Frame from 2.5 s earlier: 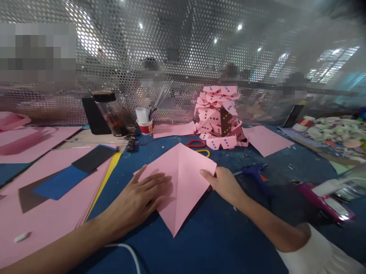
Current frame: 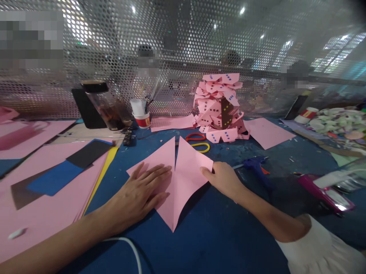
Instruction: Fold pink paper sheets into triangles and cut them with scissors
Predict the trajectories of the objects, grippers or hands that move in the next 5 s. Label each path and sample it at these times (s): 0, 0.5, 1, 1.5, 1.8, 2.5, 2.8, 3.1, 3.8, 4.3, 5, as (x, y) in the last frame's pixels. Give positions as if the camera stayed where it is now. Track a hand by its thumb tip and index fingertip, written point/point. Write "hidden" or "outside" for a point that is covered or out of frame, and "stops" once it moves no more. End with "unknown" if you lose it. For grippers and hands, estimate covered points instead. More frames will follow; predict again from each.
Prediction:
left hand: (166, 194)/(175, 172) (166, 194)/(175, 172) (166, 194)/(175, 174) (165, 194)/(176, 176) (165, 195)/(176, 178) (165, 196)/(176, 177) (165, 195)/(177, 176) (166, 199)/(179, 180) (164, 197)/(178, 183) (165, 197)/(178, 182) (164, 200)/(178, 190)
right hand: (203, 167)/(213, 179) (199, 170)/(211, 183) (201, 173)/(211, 183) (197, 172)/(211, 185) (197, 176)/(209, 189) (199, 178)/(210, 191) (198, 178)/(210, 191) (198, 175)/(209, 190) (197, 179)/(208, 192) stops

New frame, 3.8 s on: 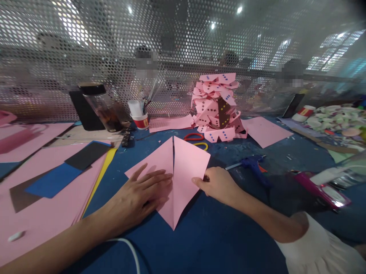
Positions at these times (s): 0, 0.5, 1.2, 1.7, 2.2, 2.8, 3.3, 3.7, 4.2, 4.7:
creased pink paper sheet: (172, 171) (172, 171) (173, 172) (173, 173) (174, 172) (173, 171) (176, 166) stops
left hand: (163, 197)/(176, 183) (163, 197)/(177, 182) (163, 199)/(177, 190) (163, 200)/(177, 191) (161, 200)/(177, 192) (162, 203)/(176, 200) (162, 199)/(176, 191) (165, 199)/(177, 189) (165, 199)/(177, 187) (164, 199)/(180, 187)
right hand: (195, 178)/(206, 191) (195, 179)/(206, 191) (193, 180)/(204, 191) (195, 181)/(205, 190) (194, 181)/(207, 195) (193, 180)/(197, 185) (195, 174)/(203, 182) (196, 176)/(204, 184) stops

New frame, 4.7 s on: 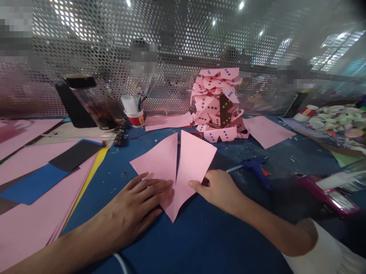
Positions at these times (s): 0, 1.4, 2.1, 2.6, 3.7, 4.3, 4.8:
left hand: (159, 206)/(177, 192) (160, 208)/(175, 196) (157, 207)/(177, 198) (156, 207)/(176, 200) (153, 210)/(176, 207) (150, 212)/(175, 211) (153, 214)/(176, 215)
right hand: (191, 182)/(202, 190) (192, 186)/(199, 197) (190, 188)/(197, 199) (190, 189)/(199, 200) (190, 191)/(197, 203) (190, 193)/(198, 203) (186, 195)/(195, 202)

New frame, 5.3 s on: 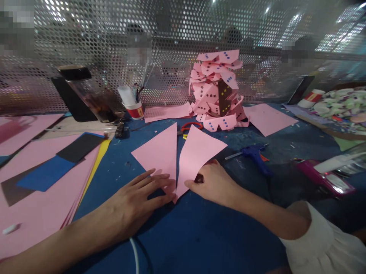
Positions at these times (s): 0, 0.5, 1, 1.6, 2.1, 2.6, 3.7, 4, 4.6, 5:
creased pink paper sheet: (173, 160) (173, 161) (173, 161) (173, 160) (173, 161) (173, 161) (168, 155) (164, 159) (155, 164) (156, 167)
left hand: (154, 197)/(176, 198) (155, 198)/(176, 198) (156, 197)/(177, 198) (154, 198)/(176, 200) (155, 198)/(176, 200) (154, 198)/(176, 200) (163, 196)/(171, 193) (153, 196)/(164, 198) (155, 203)/(160, 205) (158, 201)/(162, 207)
right hand: (188, 180)/(199, 189) (188, 181)/(198, 188) (187, 181)/(196, 187) (185, 184)/(196, 191) (188, 183)/(197, 191) (188, 184)/(196, 191) (179, 183)/(184, 197) (183, 181)/(186, 190) (172, 196)/(173, 203) (187, 159)/(186, 163)

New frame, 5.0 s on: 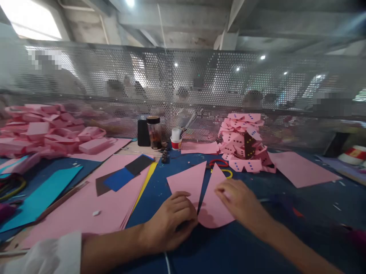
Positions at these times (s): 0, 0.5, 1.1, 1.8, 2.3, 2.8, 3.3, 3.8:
creased pink paper sheet: (197, 190) (199, 195) (199, 190) (197, 186) (197, 181) stops
scissors with red and yellow handles: (216, 166) (216, 165) (218, 166) (217, 207) (216, 216) (214, 216) stops
left hand: (196, 219)/(200, 225) (193, 228)/(201, 234) (190, 193)/(187, 198) (184, 184)/(182, 186) (181, 176)/(179, 178) (180, 175)/(179, 173) (182, 178)/(181, 179) (187, 182)/(184, 186)
right hand: (218, 191)/(217, 194) (223, 166)/(219, 165) (224, 167)/(224, 159) (211, 219)/(217, 223) (213, 228)/(220, 233) (213, 228)/(217, 233) (209, 226)/(212, 231) (208, 228)/(211, 230)

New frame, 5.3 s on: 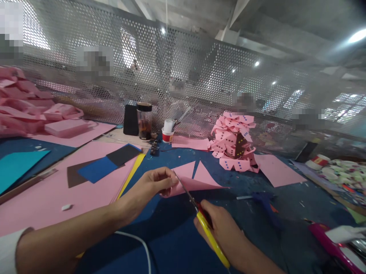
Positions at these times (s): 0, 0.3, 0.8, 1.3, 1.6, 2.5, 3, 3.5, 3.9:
creased pink paper sheet: (189, 179) (189, 179) (190, 179) (189, 179) (187, 180) (184, 194) (183, 193) (187, 196) (187, 193)
scissors with red and yellow handles: (200, 214) (200, 214) (199, 214) (200, 215) (202, 215) (197, 164) (195, 156) (198, 157) (198, 157)
left hand: (180, 179)/(176, 185) (180, 179)/(175, 186) (180, 179)/(174, 186) (181, 180)/(175, 185) (182, 182)/(176, 187) (182, 220)/(183, 226) (182, 219)/(182, 225) (176, 208)/(189, 207) (178, 204)/(191, 201)
right hand: (200, 224)/(203, 224) (200, 226)/(203, 225) (200, 225)/(203, 226) (197, 224)/(201, 225) (198, 222)/(205, 226) (199, 169)/(202, 166) (199, 158)/(199, 154) (208, 202)/(203, 199) (205, 211)/(198, 203)

